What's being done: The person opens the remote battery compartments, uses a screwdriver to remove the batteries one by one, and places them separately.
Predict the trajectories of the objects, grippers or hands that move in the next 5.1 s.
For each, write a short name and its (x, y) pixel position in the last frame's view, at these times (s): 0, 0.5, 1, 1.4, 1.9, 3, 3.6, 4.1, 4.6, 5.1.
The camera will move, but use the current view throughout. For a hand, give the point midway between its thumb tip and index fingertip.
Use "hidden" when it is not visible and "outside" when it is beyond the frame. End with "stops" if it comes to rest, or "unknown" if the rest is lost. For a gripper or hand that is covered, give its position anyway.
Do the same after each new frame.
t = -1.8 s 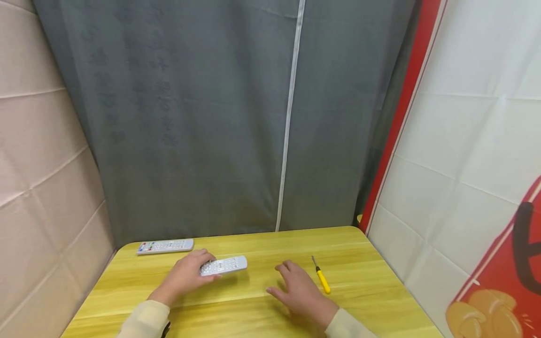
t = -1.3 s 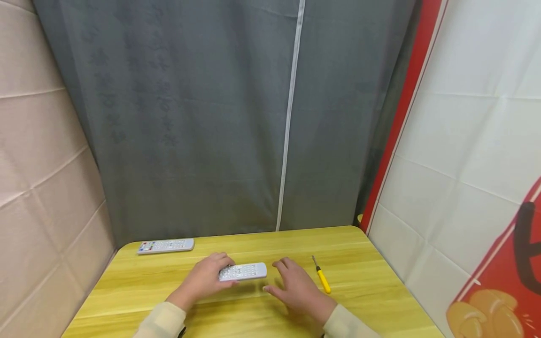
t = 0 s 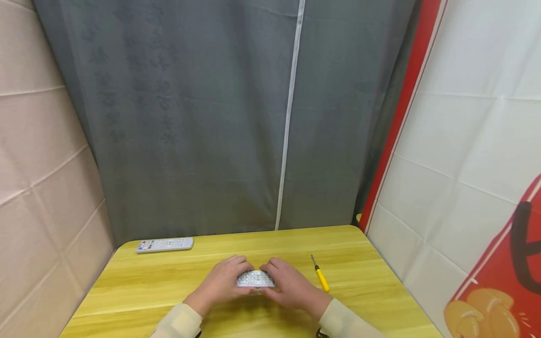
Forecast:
left hand: (254, 285) (255, 286) (255, 285) (255, 285) (255, 285) (247, 286) (250, 292) (249, 296) (247, 295) (250, 290)

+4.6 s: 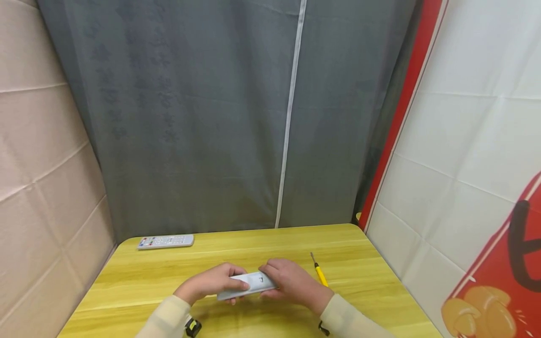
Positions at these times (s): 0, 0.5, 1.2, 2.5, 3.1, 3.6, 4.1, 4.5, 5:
left hand: (247, 291) (250, 286) (254, 288) (252, 283) (251, 282) stops

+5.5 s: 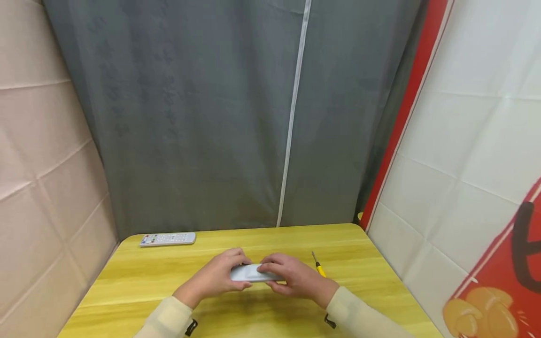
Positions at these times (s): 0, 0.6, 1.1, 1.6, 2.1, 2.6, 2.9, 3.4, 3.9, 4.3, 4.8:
white battery cover: hidden hidden hidden (268, 273) (269, 273) (269, 271) (270, 270) (270, 268) (271, 266) (277, 250) (286, 243)
right hand: (262, 281) (262, 283) (262, 282) (262, 282) (260, 280) (260, 275) (261, 275) (261, 272) (261, 269) (270, 253) (280, 245)

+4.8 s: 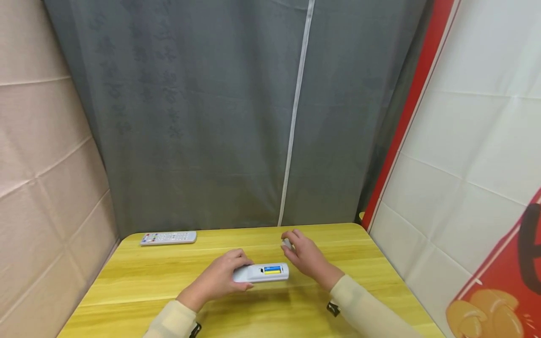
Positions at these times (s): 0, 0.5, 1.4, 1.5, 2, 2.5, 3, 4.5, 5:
white battery cover: (288, 243) (299, 233) (307, 223) (307, 223) (308, 230) (306, 232) (306, 233) hidden (308, 235)
right hand: (282, 245) (294, 234) (306, 225) (306, 225) (306, 233) (306, 234) (306, 233) (291, 242) (285, 250)

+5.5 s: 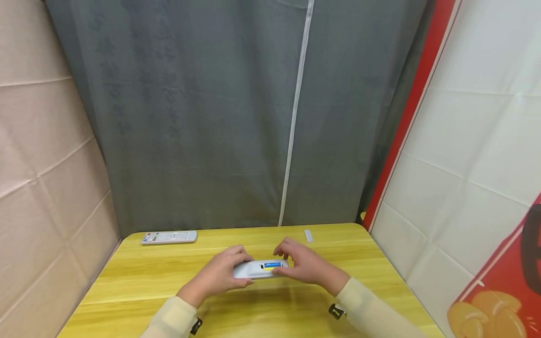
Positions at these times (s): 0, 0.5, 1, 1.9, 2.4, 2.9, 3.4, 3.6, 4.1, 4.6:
white remote control: (256, 269) (256, 269) (257, 271) (258, 268) (259, 260) (259, 253) (259, 250) (260, 251) (259, 255) (259, 256)
left hand: (254, 276) (253, 275) (254, 276) (256, 273) (256, 265) (255, 257) (255, 253) (255, 255) (253, 260) (253, 259)
right hand: (272, 267) (266, 273) (265, 275) (265, 272) (266, 264) (265, 257) (264, 253) (264, 255) stops

